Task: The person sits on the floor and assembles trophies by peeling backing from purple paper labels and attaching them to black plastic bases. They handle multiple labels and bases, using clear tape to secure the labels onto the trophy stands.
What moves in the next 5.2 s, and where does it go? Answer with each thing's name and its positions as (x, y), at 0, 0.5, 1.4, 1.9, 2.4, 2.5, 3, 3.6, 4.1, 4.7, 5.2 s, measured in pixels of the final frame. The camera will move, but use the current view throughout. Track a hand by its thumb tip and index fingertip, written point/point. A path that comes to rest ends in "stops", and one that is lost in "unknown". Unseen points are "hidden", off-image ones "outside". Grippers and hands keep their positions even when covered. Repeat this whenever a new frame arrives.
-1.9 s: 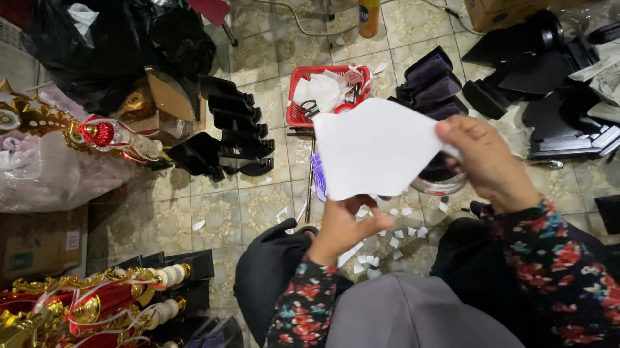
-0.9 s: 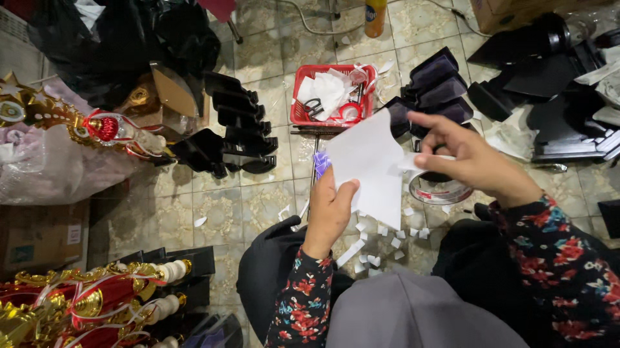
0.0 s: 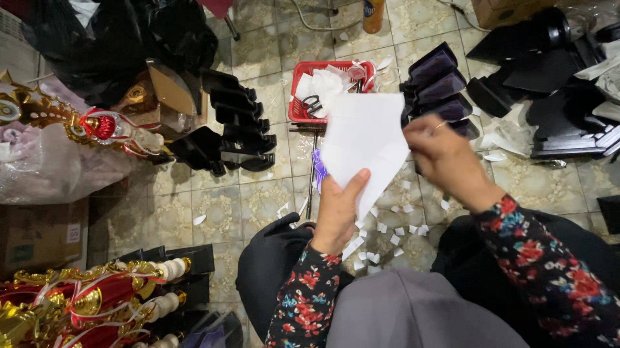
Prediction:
purple pointed label with white back: (365, 147) (301, 153) (368, 164) (387, 142) (380, 141) (381, 143) (369, 139) (373, 132) (380, 138) (376, 147) (358, 153)
left hand: (367, 164)/(362, 157) (296, 169)/(300, 163) (339, 175)/(339, 171) (362, 167)/(366, 165) (364, 173)/(370, 175) (363, 175)/(369, 177) (359, 173)/(366, 173) (358, 171)/(365, 167) (363, 177)/(370, 173) (360, 178)/(366, 170) (347, 167)/(345, 161)
right hand: (410, 149)/(405, 145) (396, 213)/(379, 199) (393, 155)/(396, 145) (369, 180)/(373, 155) (367, 179)/(369, 161) (367, 181)/(368, 164) (364, 175)/(369, 159) (369, 171)/(372, 162) (373, 164)/(381, 168) (366, 171)/(368, 169) (361, 191)/(366, 186)

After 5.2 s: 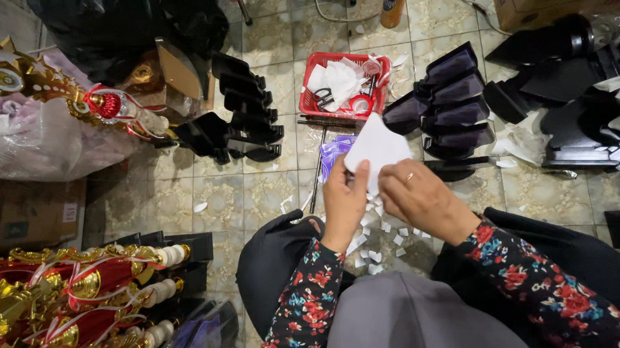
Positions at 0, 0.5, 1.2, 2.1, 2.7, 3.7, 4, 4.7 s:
purple pointed label with white back: (378, 150) (377, 144) (391, 134) (410, 128) (391, 128) (396, 124) (403, 124) (414, 131)
left hand: (365, 163)/(362, 158) (352, 161)/(347, 158) (379, 169)/(383, 171) (383, 170)/(393, 169) (378, 169)/(386, 171) (384, 167)/(392, 164) (384, 167)/(392, 159) (384, 171)/(393, 176)
right hand: (378, 190)/(383, 185) (399, 186)/(403, 177) (388, 177)/(397, 167) (397, 168)/(406, 159) (391, 163)/(400, 159) (396, 166)/(397, 160) (399, 164)/(404, 160) (397, 167)/(402, 167)

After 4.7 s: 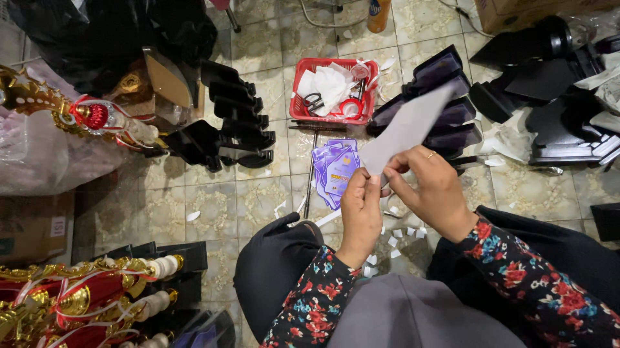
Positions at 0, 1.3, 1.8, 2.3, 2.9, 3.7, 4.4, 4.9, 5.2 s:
purple pointed label with white back: (402, 133) (396, 145) (390, 149) (399, 144) (358, 131) (353, 112) (386, 128) (391, 121) (385, 119)
left hand: (374, 174)/(383, 179) (368, 175)/(376, 182) (360, 172)/(369, 180) (369, 177)/(379, 178) (319, 158)/(322, 152) (331, 162)/(328, 153) (371, 177)/(366, 164) stops
right hand: (387, 170)/(392, 169) (380, 175)/(383, 174) (380, 178)/(382, 170) (377, 176)/(384, 176) (388, 183)/(389, 180) (404, 153)/(409, 137) (377, 181)/(382, 168) (379, 179)/(381, 173) (380, 169)/(384, 170)

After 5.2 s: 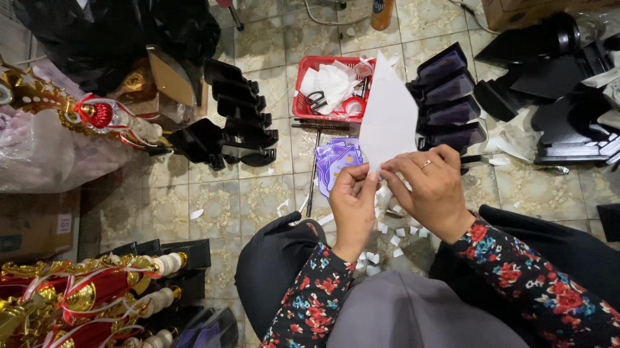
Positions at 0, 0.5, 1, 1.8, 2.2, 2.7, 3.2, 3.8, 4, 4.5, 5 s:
purple pointed label with white back: (388, 118) (378, 134) (381, 141) (397, 137) (410, 138) (404, 137) (404, 139) (382, 141) (381, 143) (353, 116) (372, 126)
left hand: (372, 173)/(369, 166) (361, 165)/(357, 156) (358, 164)/(356, 159) (378, 174)/(380, 172) (379, 177)/(388, 168) (387, 181)/(386, 171) (384, 169)/(385, 176) (365, 169)/(355, 163) (344, 158)/(346, 157) (344, 162)/(339, 160) (367, 170)/(365, 170)
right hand: (383, 168)/(386, 169) (376, 191)/(386, 188) (387, 181)/(396, 177) (387, 169)/(403, 172) (392, 168)/(401, 158) (392, 170)/(410, 149) (396, 172)/(401, 155) (387, 169)/(394, 169) (390, 166)/(399, 168) (453, 131)/(456, 123) (386, 174)/(391, 165)

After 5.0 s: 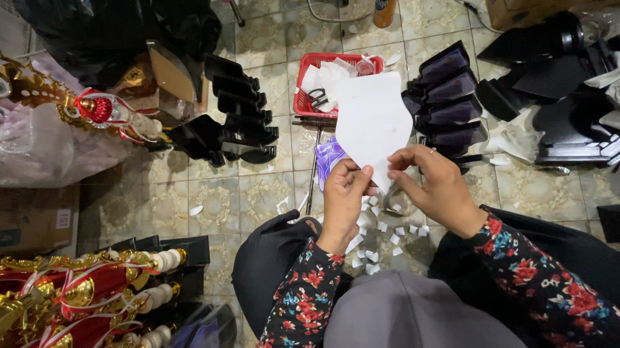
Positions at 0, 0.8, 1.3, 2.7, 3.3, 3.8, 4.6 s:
purple pointed label with white back: (374, 124) (380, 140) (385, 136) (390, 145) (389, 146) (413, 134) (387, 190)
left hand: (368, 168)/(366, 168) (369, 178)/(358, 157) (371, 178)/(359, 158) (370, 183)/(363, 161) (364, 174)/(361, 157) (380, 178)/(382, 169) (371, 177)/(368, 160)
right hand: (387, 172)/(392, 163) (383, 187)/(373, 180) (385, 189)/(377, 182) (378, 191)/(390, 190) (377, 188)/(383, 186) (387, 176)/(397, 174) (407, 168)/(405, 172)

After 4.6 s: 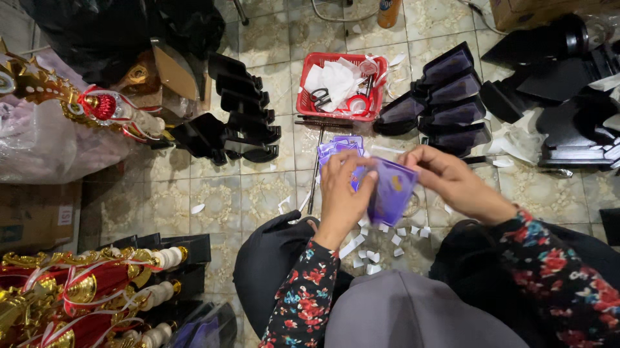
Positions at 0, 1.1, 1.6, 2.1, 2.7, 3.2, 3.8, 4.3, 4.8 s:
purple pointed label with white back: (389, 189) (363, 148) (382, 153) (380, 155) (378, 145) (371, 131) (379, 131) (373, 175) (393, 129)
black plastic trophy base: (254, 131) (254, 131) (254, 131) (254, 131) (254, 131) (243, 128) (256, 156) (332, 146) (389, 166)
left hand: (374, 177)/(371, 160) (328, 157)/(329, 149) (347, 162)/(344, 150) (346, 161)/(344, 150) (342, 167)/(306, 134) (224, 155)/(213, 127) (251, 158)/(247, 156) (306, 117)/(304, 112) (348, 119)/(362, 118)
right hand: (410, 168)/(408, 172) (407, 161)/(406, 137) (413, 151)/(416, 128) (412, 151)/(412, 130) (415, 143)/(416, 143) (405, 133)/(408, 132) (410, 136)/(413, 133) (408, 160)/(412, 166) (423, 131)/(406, 133)

